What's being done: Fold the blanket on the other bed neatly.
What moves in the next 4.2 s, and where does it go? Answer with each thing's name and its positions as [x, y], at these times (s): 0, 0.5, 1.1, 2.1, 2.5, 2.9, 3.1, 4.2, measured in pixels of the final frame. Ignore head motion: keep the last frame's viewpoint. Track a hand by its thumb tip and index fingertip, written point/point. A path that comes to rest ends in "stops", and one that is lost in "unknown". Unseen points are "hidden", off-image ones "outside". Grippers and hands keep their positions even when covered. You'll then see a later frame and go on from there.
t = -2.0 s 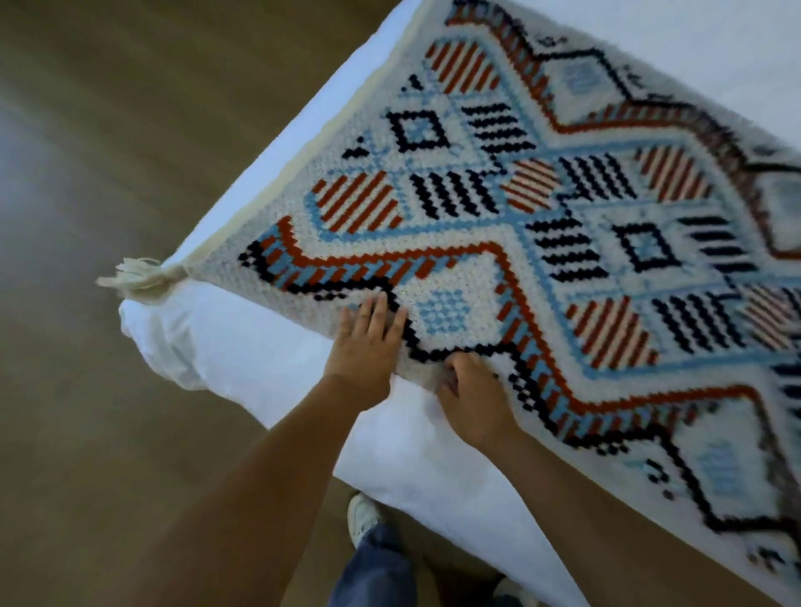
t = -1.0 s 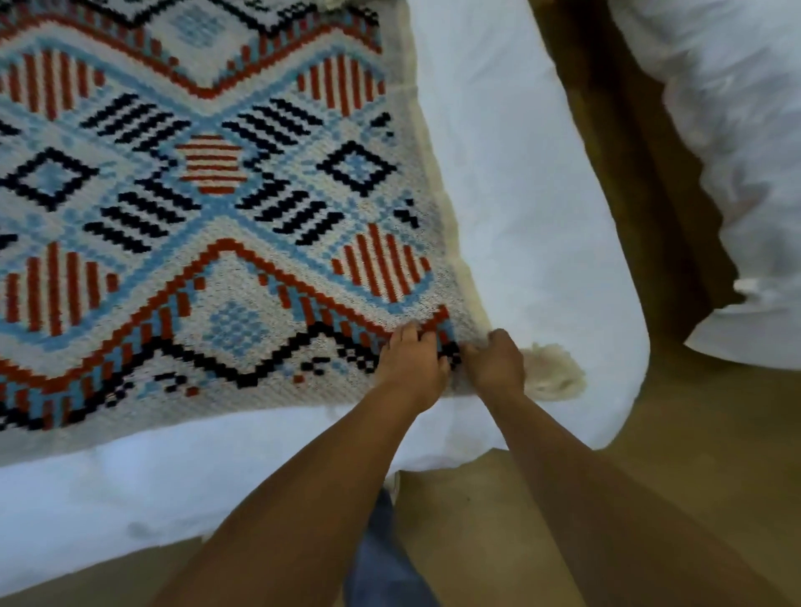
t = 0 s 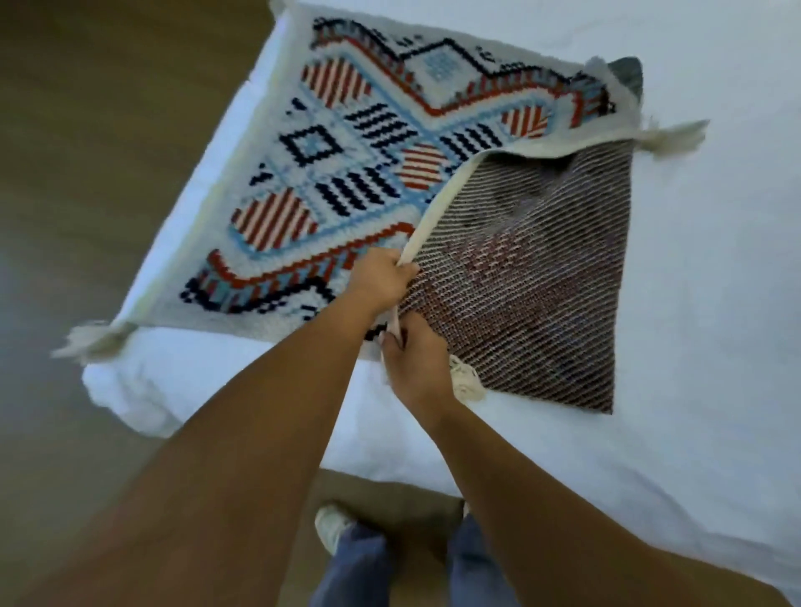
patterned knit blanket with tassels: [457, 213] [386, 200] [264, 183] [299, 146] [320, 103] [364, 102] [388, 142] [334, 3]
left hand: [414, 263]/[400, 279] [243, 226]/[233, 239] [193, 230]/[176, 245] [247, 197]/[229, 198] [288, 148]/[272, 137] [377, 92]/[383, 95] [427, 85]/[444, 63] [290, 13]/[283, 17]
right hand: [389, 329]/[391, 330] [208, 307]/[204, 300] [135, 298]/[138, 289] [180, 220]/[208, 232] [261, 161]/[283, 177] [343, 124]/[364, 131] [378, 109]/[397, 119] [266, 56]/[271, 65]

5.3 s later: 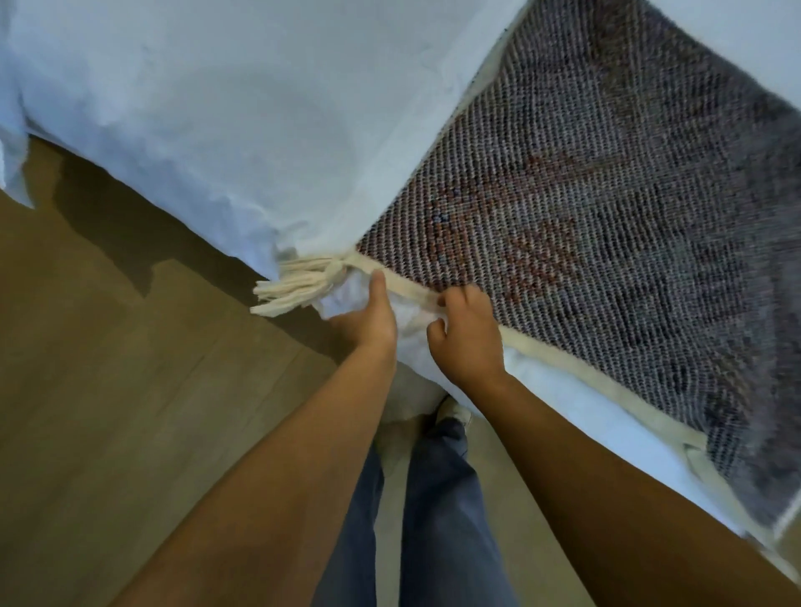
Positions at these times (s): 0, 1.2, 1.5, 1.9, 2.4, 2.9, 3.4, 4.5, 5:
patterned knit blanket with tassels: [613, 213] [725, 246] [718, 254] [767, 254] [772, 266] [701, 207] [604, 183] [573, 169] [575, 152]
left hand: [375, 255]/[343, 301] [673, 418]/[675, 440] [654, 422]/[646, 449] [791, 393]/[789, 414] outside outside/[798, 282] [531, 83]/[524, 94] [396, 213]/[379, 195] [492, 148]/[467, 116]
right hand: [443, 319]/[446, 307] [687, 464]/[683, 433] [681, 454]/[667, 434] [791, 433]/[796, 427] outside [726, 371]/[730, 343] [455, 200]/[470, 177] [339, 284]/[366, 252] [489, 211]/[497, 206]

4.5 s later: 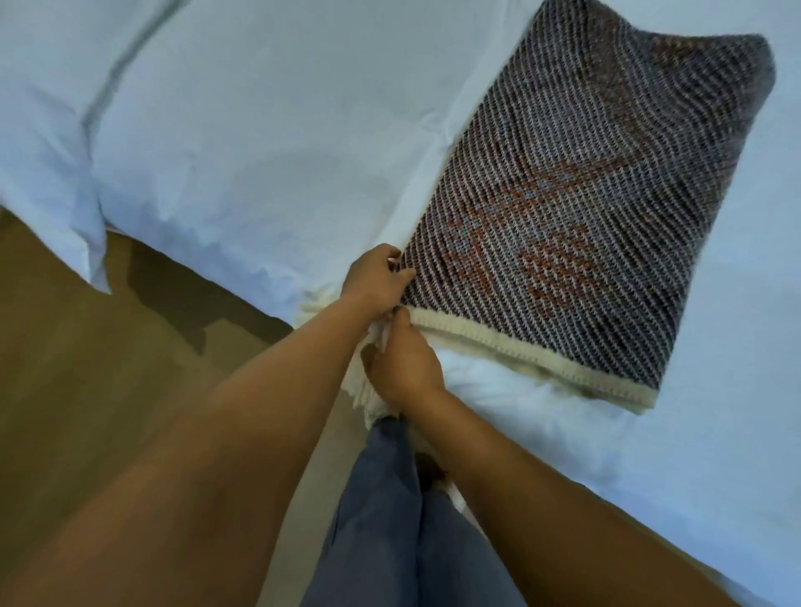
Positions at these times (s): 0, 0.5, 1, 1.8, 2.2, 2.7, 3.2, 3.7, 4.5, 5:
patterned knit blanket with tassels: [582, 200] [584, 181] [584, 181] [584, 181] [580, 176] [566, 204] stops
left hand: [415, 264]/[398, 249] [498, 193]/[471, 167] [565, 39]/[530, 13] [641, 29]/outside [696, 50]/[672, 56] [678, 70]/[665, 62] [625, 134]/[620, 95] [560, 212]/[542, 169] [502, 278]/[474, 231] [586, 161]/[589, 116]
right hand: [367, 338]/[390, 304] [502, 253]/[510, 246] [544, 114]/[551, 119] [661, 35]/[693, 31] [696, 57]/[730, 74] [684, 99]/[715, 74] [652, 163]/[687, 140] [615, 242]/[656, 216] [578, 325]/[622, 312] [646, 180]/[686, 140]

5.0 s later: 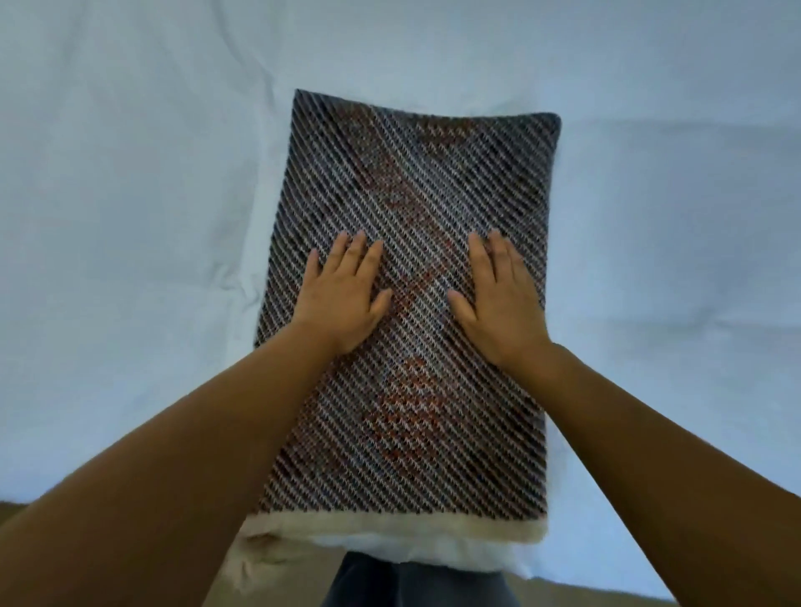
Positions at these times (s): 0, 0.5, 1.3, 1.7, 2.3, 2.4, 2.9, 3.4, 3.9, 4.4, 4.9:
patterned knit blanket with tassels: [413, 307] [406, 297] [407, 317] [375, 438] [387, 444] [387, 444] [385, 419] stops
left hand: [386, 280]/[373, 228] [408, 162]/[391, 114] [324, 172]/[275, 131] [235, 465]/[233, 450] [332, 488]/[323, 442] [370, 431]/[359, 376] [489, 390]/[452, 314] [478, 396]/[432, 317] [373, 348]/[340, 301] [328, 401]/[291, 350] [294, 470]/[260, 415]
right hand: [450, 284]/[474, 227] [452, 168]/[471, 126] [520, 178]/[576, 147] [553, 521]/[552, 498] [520, 466]/[535, 467] [536, 406]/[554, 406] [513, 325]/[486, 335] [447, 344]/[455, 297] [430, 360]/[451, 306] [379, 410]/[417, 356] [389, 485]/[422, 433]

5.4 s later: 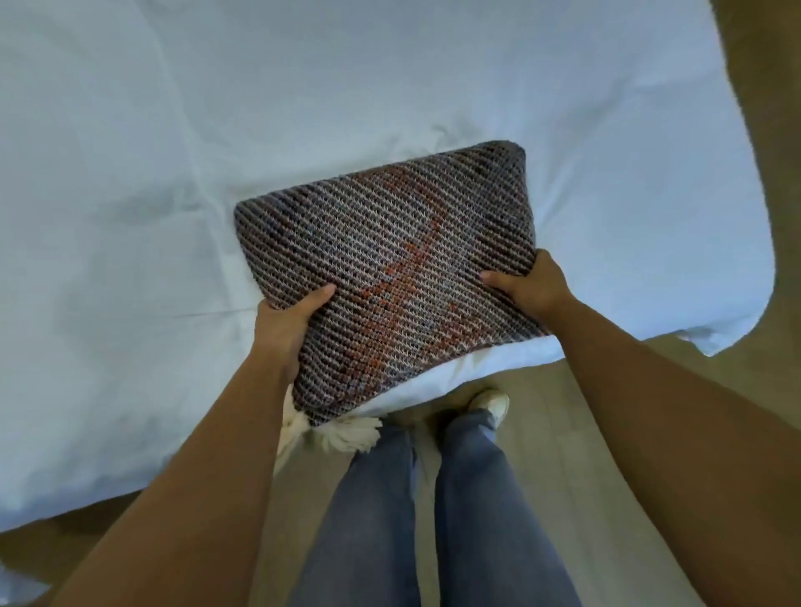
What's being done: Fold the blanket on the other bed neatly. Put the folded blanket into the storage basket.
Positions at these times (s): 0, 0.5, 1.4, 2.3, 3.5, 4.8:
patterned knit blanket with tassels: [398, 273] [749, 449] outside outside outside outside
left hand: [335, 287]/[303, 285] [708, 390]/[639, 334] outside outside outside outside
right hand: [476, 270]/[516, 251] outside outside outside outside outside

